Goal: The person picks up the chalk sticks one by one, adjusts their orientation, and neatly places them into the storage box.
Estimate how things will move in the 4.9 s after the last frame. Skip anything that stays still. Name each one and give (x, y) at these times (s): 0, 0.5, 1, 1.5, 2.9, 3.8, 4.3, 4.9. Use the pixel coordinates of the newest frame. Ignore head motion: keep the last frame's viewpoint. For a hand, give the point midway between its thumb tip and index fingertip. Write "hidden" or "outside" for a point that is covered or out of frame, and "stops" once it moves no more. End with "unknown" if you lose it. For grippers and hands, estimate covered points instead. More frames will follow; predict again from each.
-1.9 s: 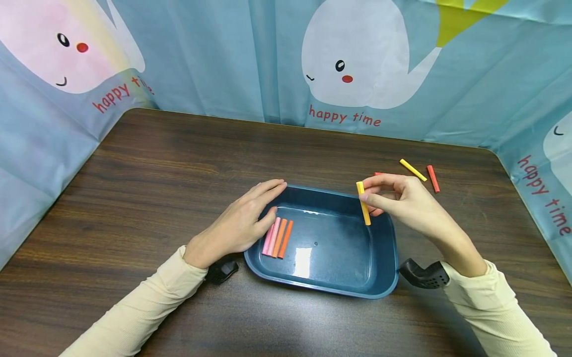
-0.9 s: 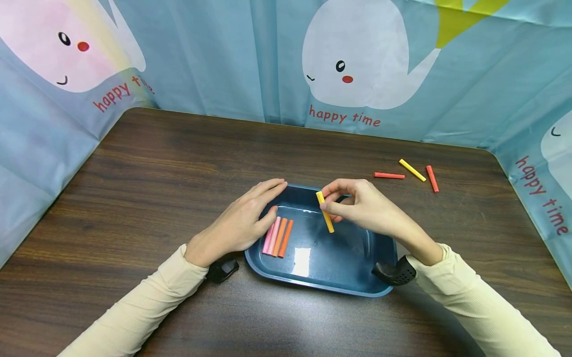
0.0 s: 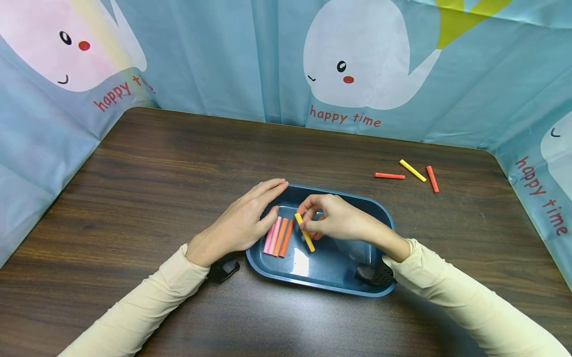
yellow chalk stick: (306, 232) (302, 240) (294, 240) stops
right hand: (295, 225) (292, 229) (294, 226) (299, 221) (346, 181) (378, 166) (392, 162) (400, 164)

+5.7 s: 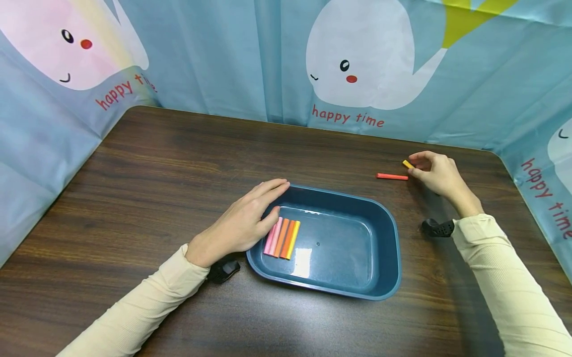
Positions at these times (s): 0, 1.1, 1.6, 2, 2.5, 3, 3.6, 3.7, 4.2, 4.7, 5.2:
yellow chalk stick: (414, 170) (415, 170) (419, 175) (414, 176) (412, 180) (399, 186) (380, 194) (377, 195) (356, 201) (334, 207) (321, 218)
right hand: (406, 164) (408, 166) (411, 167) (407, 169) (404, 170) (393, 174) (371, 181) (367, 182) (346, 186) (325, 194) (313, 207)

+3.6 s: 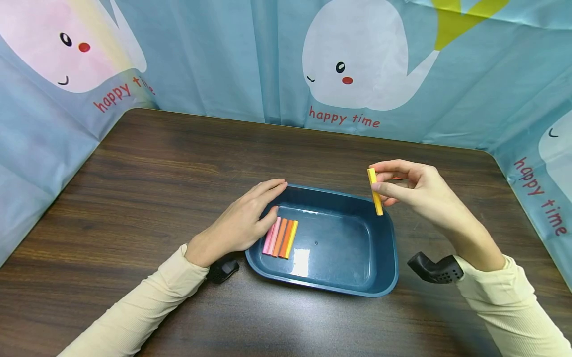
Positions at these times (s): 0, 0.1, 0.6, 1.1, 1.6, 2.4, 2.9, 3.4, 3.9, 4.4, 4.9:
yellow chalk stick: (375, 191) (372, 192) (352, 199) (331, 205) (318, 217) (309, 232) (304, 235) (299, 238) stops
right hand: (367, 180) (363, 180) (343, 185) (322, 193) (310, 206) (300, 221) (297, 224) (297, 227) (297, 230) (308, 218) (322, 205)

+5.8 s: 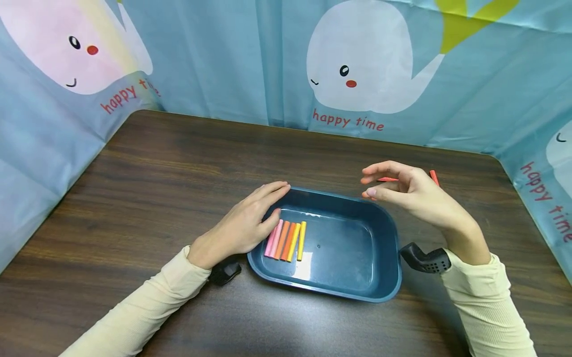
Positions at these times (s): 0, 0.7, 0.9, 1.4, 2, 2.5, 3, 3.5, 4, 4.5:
red chalk stick: (391, 179) (391, 179) (391, 179) (391, 179) (392, 188) (391, 193) (391, 190) (391, 186) (395, 184) (398, 180)
right hand: (362, 184) (381, 176) (383, 176) (381, 182) (381, 188) (382, 190) (383, 189) (382, 184) (385, 180) (389, 174)

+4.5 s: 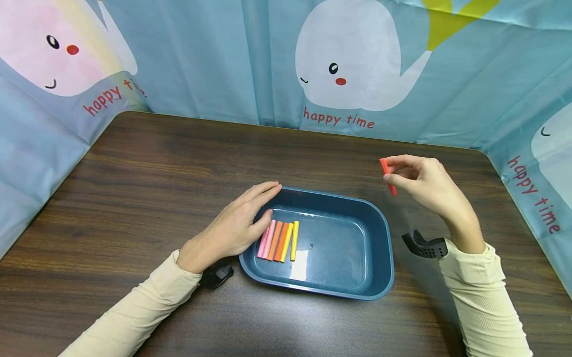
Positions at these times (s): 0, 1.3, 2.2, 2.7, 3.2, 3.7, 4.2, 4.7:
red chalk stick: (389, 178) (363, 189) (330, 214) (314, 225) (304, 233) (303, 241) stops
right hand: (380, 172) (355, 182) (323, 207) (306, 218) (295, 227) (292, 231) (296, 230) (299, 226)

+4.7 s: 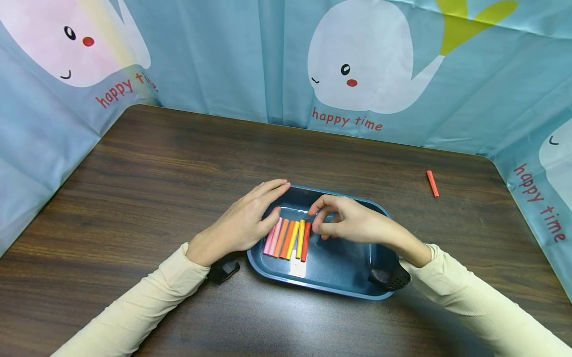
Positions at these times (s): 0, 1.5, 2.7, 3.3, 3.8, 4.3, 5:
right hand: (308, 224) (375, 183) (412, 173) (422, 171) (427, 175) (430, 178) (428, 181)

